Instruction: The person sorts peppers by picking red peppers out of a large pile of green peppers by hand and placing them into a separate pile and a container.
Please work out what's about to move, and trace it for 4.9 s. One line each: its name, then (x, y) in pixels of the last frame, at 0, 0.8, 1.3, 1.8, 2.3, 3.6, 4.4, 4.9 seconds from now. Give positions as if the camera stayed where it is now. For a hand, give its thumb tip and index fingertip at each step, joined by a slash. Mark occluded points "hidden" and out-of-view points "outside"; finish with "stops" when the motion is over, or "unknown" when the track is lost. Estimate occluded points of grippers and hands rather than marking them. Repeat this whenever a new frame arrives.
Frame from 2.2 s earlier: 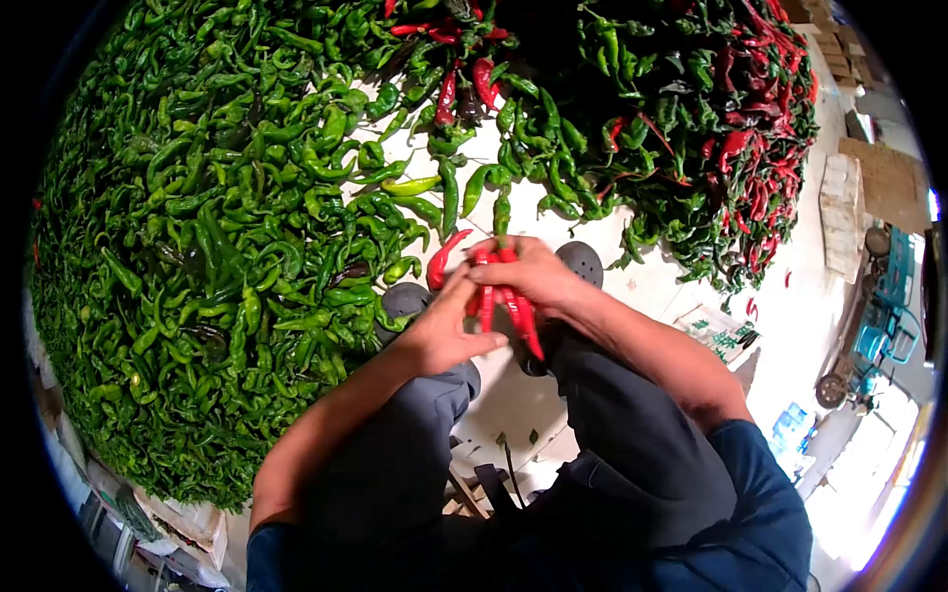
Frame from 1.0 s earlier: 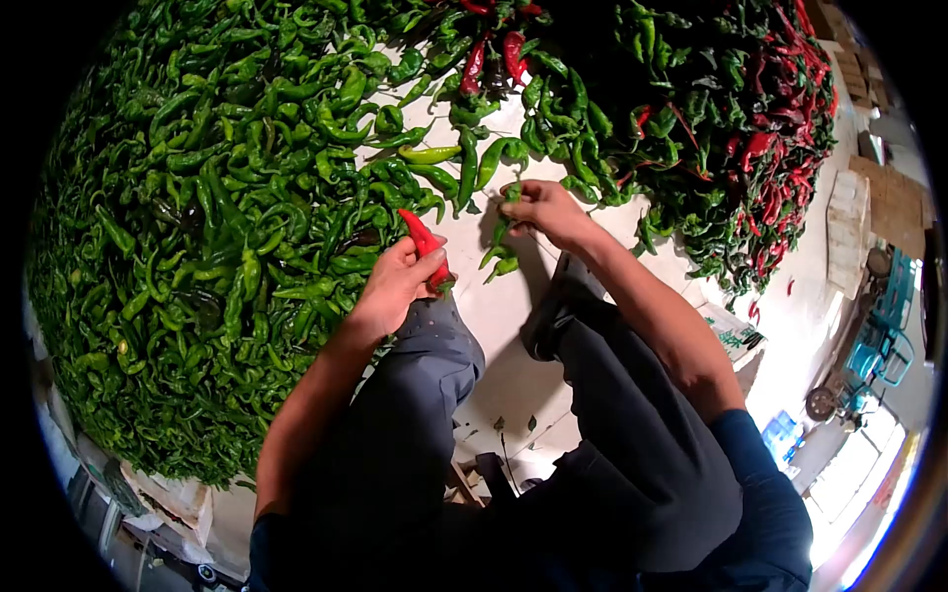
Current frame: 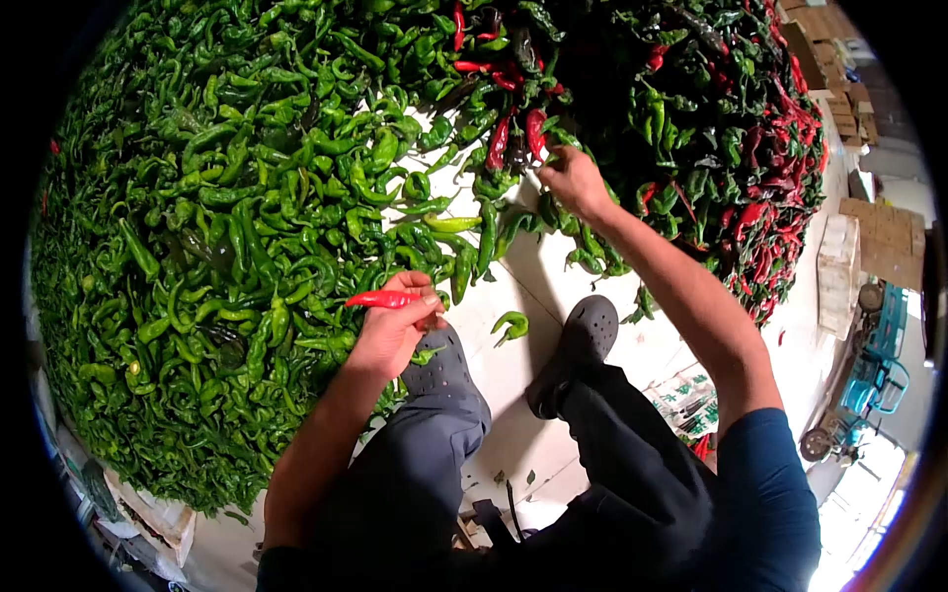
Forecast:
thick red pepper: (390, 300) (288, 249) (321, 276) (395, 210) (358, 237) (339, 231) (371, 231) (376, 229)
long slim red pepper: hidden (393, 217) (405, 230) (415, 201) (382, 226) (362, 212) (395, 216) (430, 271)
small red pepper: hidden hidden hidden hidden hidden (502, 155) (481, 179) hidden
left hand: (429, 294)/(428, 279) (309, 213)/(316, 209) (361, 266)/(358, 247) (394, 220)/(396, 204) (390, 233)/(394, 200) (362, 226)/(373, 179) (392, 231)/(404, 186) (407, 234)/(418, 202)
right hand: (539, 168)/(551, 156) (424, 268)/(402, 228) (474, 318)/(474, 311) (541, 151)/(541, 144) (535, 117)/(543, 99) (465, 193)/(466, 191) (469, 168)/(464, 166) (487, 111)/(510, 96)

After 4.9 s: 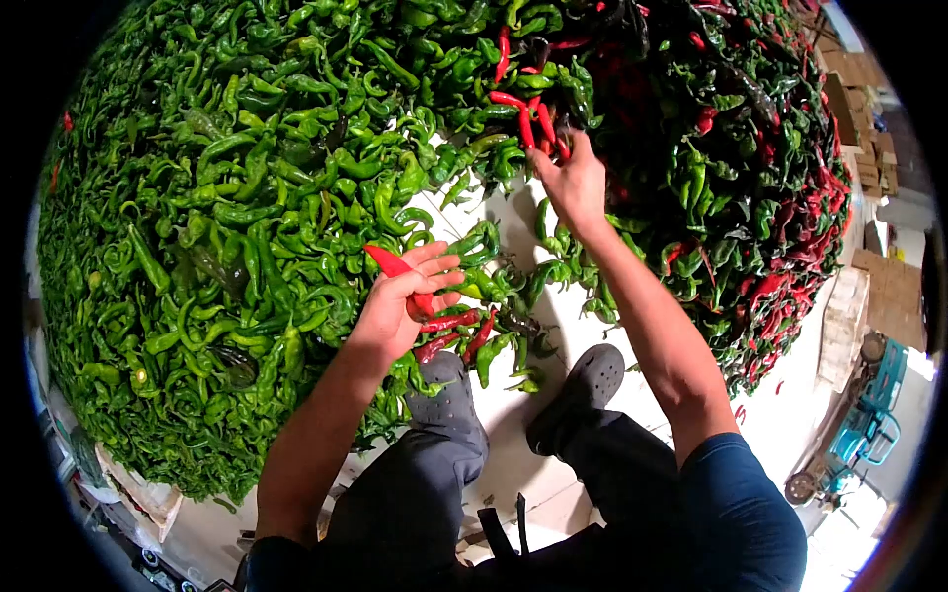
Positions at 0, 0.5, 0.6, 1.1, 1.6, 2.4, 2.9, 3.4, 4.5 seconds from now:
thick red pepper: (398, 274) (389, 288) (385, 291) (390, 272) (376, 284) (374, 290) (378, 289) (399, 297) (421, 369)
slender red pepper: (526, 129) (546, 144) (523, 211) hidden hidden hidden hidden hidden hidden
bunch of red peppers: (539, 117) (539, 117) (539, 117) (533, 114) (534, 125) (540, 161) (549, 173) (620, 191) (681, 506)
left hand: (431, 285)/(444, 247) (419, 293)/(430, 261) (414, 295)/(425, 265) (419, 278)/(430, 251) (401, 285)/(412, 261) (396, 291)/(407, 267) (402, 288)/(413, 267) (427, 298)/(436, 273) (442, 362)/(456, 333)
right hand: (525, 156)/(550, 141) (539, 177)/(561, 147) (534, 229)/(545, 204) (550, 124)/(544, 98) (551, 129)/(540, 104) (542, 194)/(540, 140) (540, 205)/(550, 169) (622, 218)/(613, 198) (713, 509)/(718, 502)

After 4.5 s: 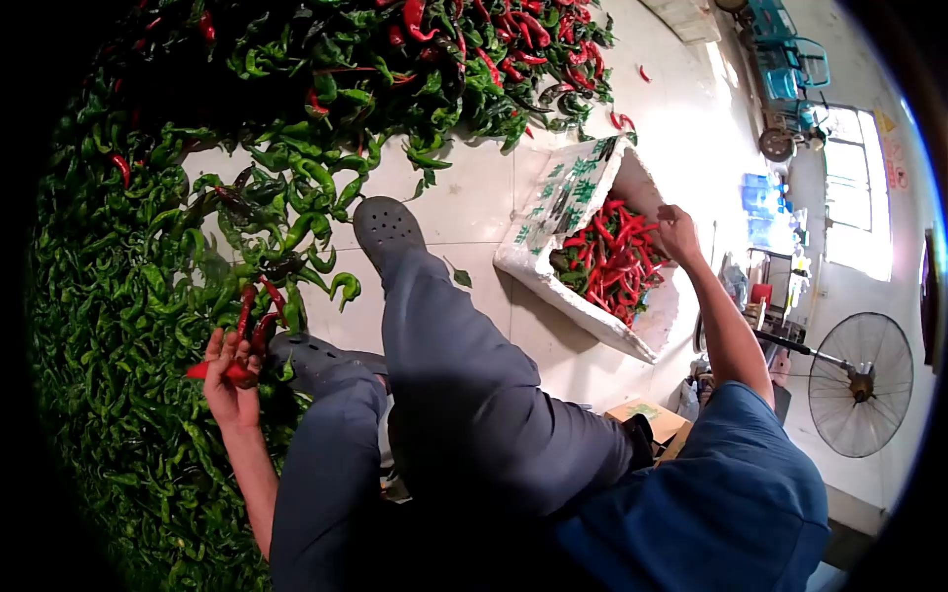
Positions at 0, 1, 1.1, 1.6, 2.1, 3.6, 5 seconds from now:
thick red pepper: (219, 371) (112, 282) (105, 284) (129, 393) (181, 315) (178, 341) (197, 364)
long red pepper: (118, 169) (118, 169) (118, 169) (118, 169) (118, 169) (155, 189) (161, 154)
left hand: (223, 354)/(218, 329) (106, 259)/(115, 244) (97, 266)/(104, 249) (116, 371)/(117, 359) (186, 297)/(190, 278) (175, 321)/(181, 307) (191, 345)/(193, 332)
right hand: (657, 219)/(657, 208) (341, 257)/(345, 244) (349, 258)/(352, 246) (453, 224)/(450, 208) (176, 156)/(156, 130) (155, 177)/(142, 187) (139, 146)/(144, 150)

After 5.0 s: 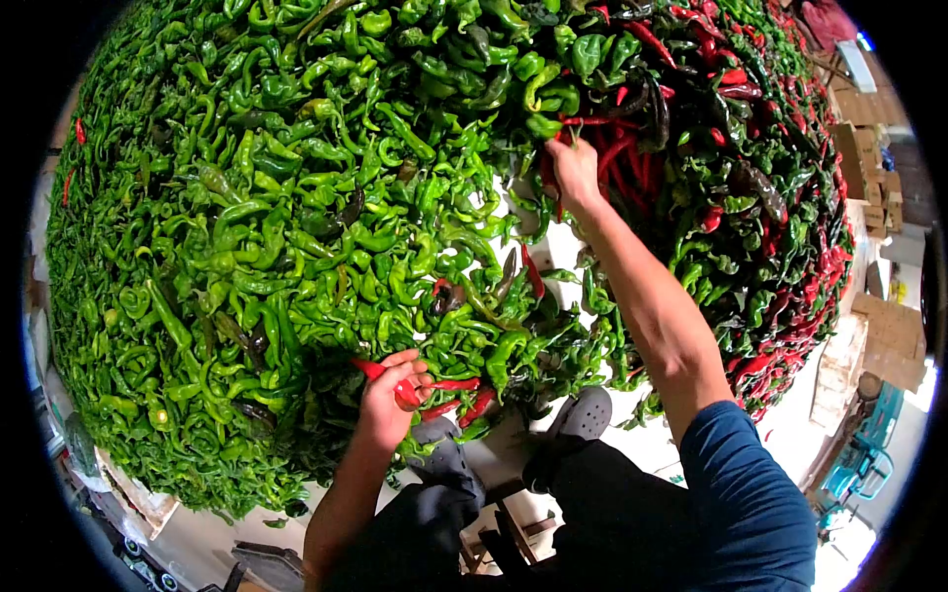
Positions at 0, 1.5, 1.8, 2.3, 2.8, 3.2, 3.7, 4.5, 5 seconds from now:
thick red pepper: (388, 380) (353, 489) (414, 407) (446, 378) (463, 368) (478, 364) (558, 134) (623, 90) (563, 216)
handful of red and green peppers: hidden hidden hidden hidden hidden (622, 163) (611, 154) (694, 106) (622, 234)
left hand: (403, 365)/(412, 352) (374, 480)/(374, 448) (438, 401)/(446, 370) (470, 373)/(476, 354) (485, 363)/(492, 349) (499, 363)/(508, 347) (569, 117)/(580, 123) (656, 91)/(658, 68) (587, 231)/(600, 211)
right hand: (547, 144)/(544, 151) (679, 524)/(691, 506) (614, 313)/(659, 268) (603, 179)/(662, 156) (609, 164)/(651, 132) (620, 146)/(653, 126) (614, 136)/(617, 158) (696, 130)/(715, 97) (613, 260)/(629, 205)

